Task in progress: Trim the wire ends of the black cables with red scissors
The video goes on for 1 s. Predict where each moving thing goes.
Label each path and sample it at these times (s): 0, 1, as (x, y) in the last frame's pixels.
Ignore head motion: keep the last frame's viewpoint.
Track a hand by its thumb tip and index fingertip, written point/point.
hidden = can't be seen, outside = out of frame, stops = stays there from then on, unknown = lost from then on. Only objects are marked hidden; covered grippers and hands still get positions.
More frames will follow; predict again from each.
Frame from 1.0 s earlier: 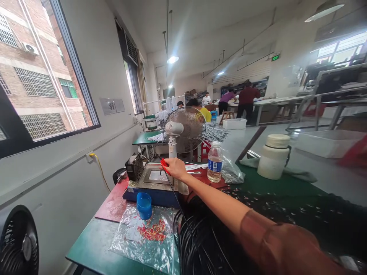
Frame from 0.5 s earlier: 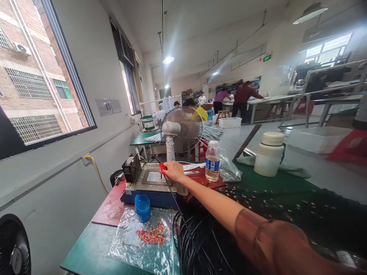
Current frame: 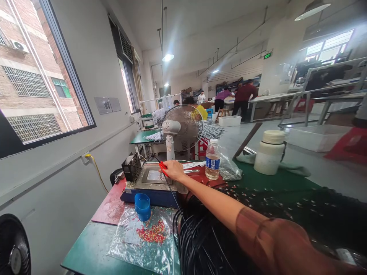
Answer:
left hand: (129, 235)/(119, 229) (123, 172)/(123, 170)

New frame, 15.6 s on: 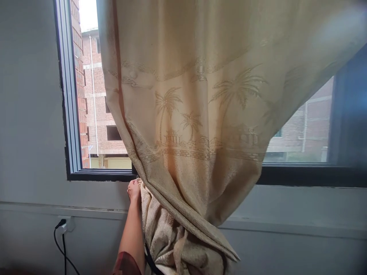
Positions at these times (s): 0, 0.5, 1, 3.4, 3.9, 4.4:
beige palm-patterned curtain: (192, 134) (192, 137) (191, 141) (227, 163) (226, 164) (220, 165)

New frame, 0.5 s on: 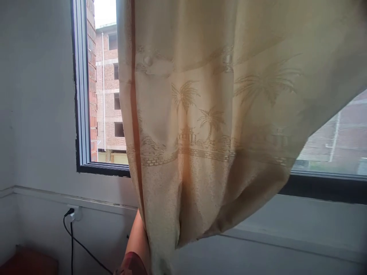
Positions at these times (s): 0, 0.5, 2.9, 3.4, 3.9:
beige palm-patterned curtain: (205, 135) (204, 139) (245, 166) (243, 166) (236, 167)

